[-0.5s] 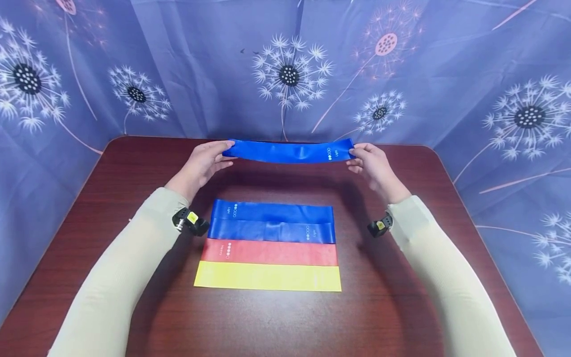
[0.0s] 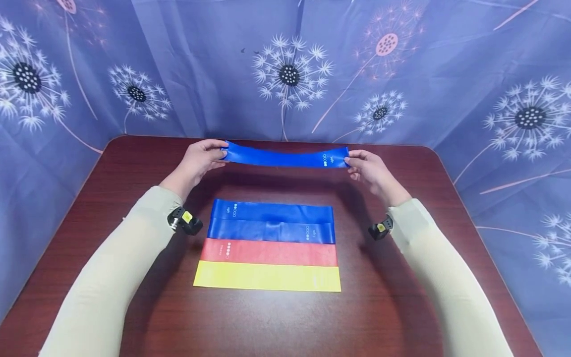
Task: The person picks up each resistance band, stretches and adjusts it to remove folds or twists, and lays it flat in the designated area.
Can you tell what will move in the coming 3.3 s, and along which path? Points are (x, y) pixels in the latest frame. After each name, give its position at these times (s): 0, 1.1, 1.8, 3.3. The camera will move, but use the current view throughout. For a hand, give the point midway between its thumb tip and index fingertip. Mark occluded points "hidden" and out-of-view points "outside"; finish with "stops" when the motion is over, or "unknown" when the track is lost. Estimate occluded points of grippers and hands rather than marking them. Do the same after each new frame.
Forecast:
blue resistance band: (285, 160) (279, 169) (277, 184) (273, 195)
left hand: (230, 149) (224, 161) (224, 174) (220, 189)
right hand: (349, 157) (341, 168) (336, 181) (332, 195)

